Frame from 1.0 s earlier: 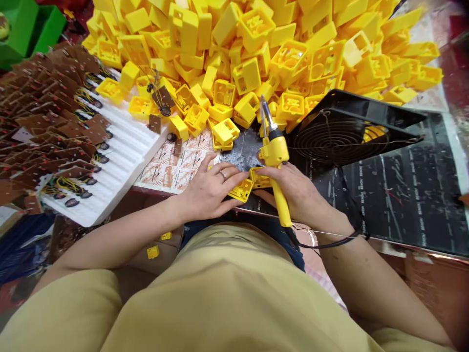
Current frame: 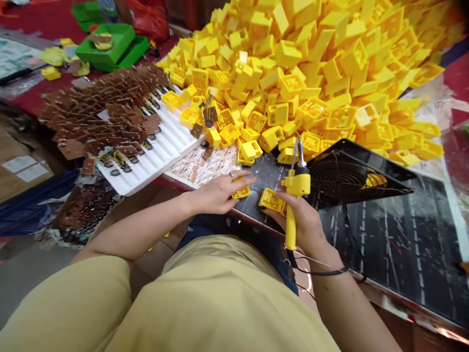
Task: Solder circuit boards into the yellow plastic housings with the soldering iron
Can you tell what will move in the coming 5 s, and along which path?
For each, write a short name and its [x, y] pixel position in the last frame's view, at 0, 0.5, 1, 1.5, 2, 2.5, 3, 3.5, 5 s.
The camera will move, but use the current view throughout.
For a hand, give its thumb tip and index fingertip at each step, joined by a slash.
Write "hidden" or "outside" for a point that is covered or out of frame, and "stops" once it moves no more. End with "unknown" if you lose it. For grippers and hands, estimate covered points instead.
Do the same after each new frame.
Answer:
yellow soldering iron: [295, 189] [298, 188] [301, 185] [300, 186] [294, 160] [283, 140] [275, 143] [266, 160] hidden
yellow plastic housing: hidden [283, 210] [284, 207] [298, 207] stops
brown circuit board with wires: [210, 115] [210, 115] [217, 35] [248, 122] [231, 145] [232, 152] [227, 157] [240, 164] hidden
left hand: [238, 198]/[257, 182] [207, 97]/[201, 90] [214, 12]/[216, 24] [241, 97]/[243, 102] [232, 123]/[235, 125] [233, 126]/[228, 134] [225, 144]/[221, 154] [237, 163]/[238, 171] [247, 186]/[245, 189]
right hand: [266, 209]/[272, 194] [268, 208]/[277, 194] [270, 207]/[279, 192] [270, 205]/[279, 192] [258, 178]/[274, 166] [252, 161]/[269, 148] [248, 162]/[257, 151] [247, 178]/[242, 161] unknown

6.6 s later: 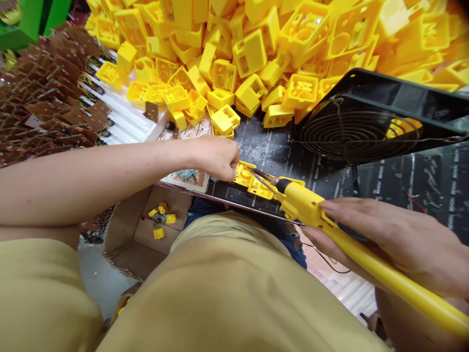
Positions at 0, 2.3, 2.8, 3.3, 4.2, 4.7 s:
yellow soldering iron: [306, 205] hidden [332, 182] [299, 168] [298, 200] [297, 223]
yellow plastic housing: [262, 187] [262, 187] [262, 187] [269, 182] [251, 176] [249, 175]
yellow plastic housing: [295, 185] [295, 185] [295, 185] [282, 193] [289, 191] [289, 191]
left hand: [226, 175]/[224, 176] [234, 158]/[235, 158] [232, 147]/[234, 143] [200, 172]/[193, 165] [227, 172]/[227, 175] [233, 175]/[232, 179]

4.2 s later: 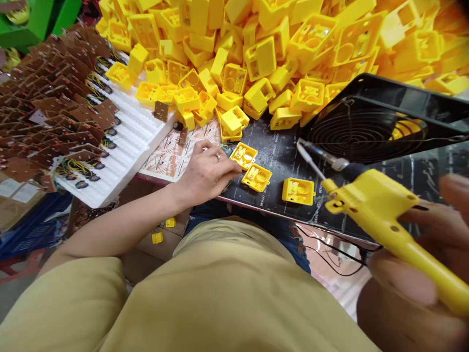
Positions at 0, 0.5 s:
yellow soldering iron: [312, 198] [313, 220]

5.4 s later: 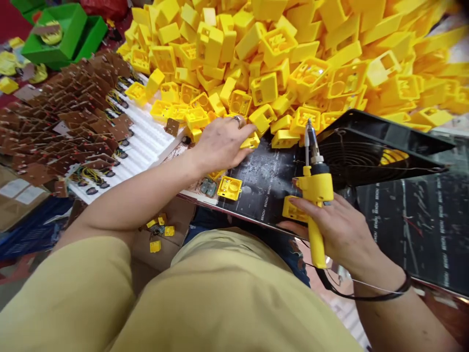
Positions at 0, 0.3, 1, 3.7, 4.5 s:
yellow soldering iron: [316, 191] [332, 193] [308, 186] [310, 229] [312, 220]
yellow plastic housing: [295, 208] [298, 203] [284, 201] stops
yellow plastic housing: [249, 140] [252, 157] [258, 198] [258, 191] [255, 191]
left hand: [252, 149]/[253, 133] [262, 193]/[277, 183] [254, 203]/[259, 177] [246, 185]/[240, 190] [248, 181]/[244, 182]
right hand: [284, 218]/[292, 202] [293, 214]/[292, 204] [284, 210]/[286, 197] [317, 250]/[326, 249] [318, 239]/[330, 213]

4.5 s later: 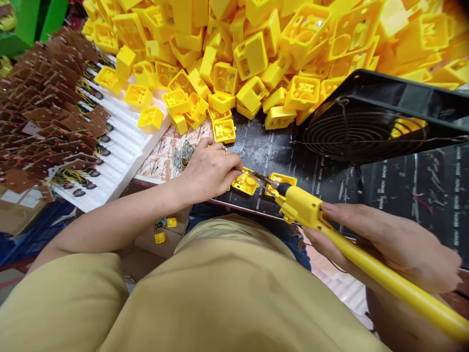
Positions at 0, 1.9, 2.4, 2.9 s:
yellow plastic housing: [151, 119] [118, 96] [111, 122] [111, 122]
left hand: [238, 170]/[234, 172] [143, 111]/[141, 100] [190, 157]/[189, 157] [235, 122]/[232, 132]

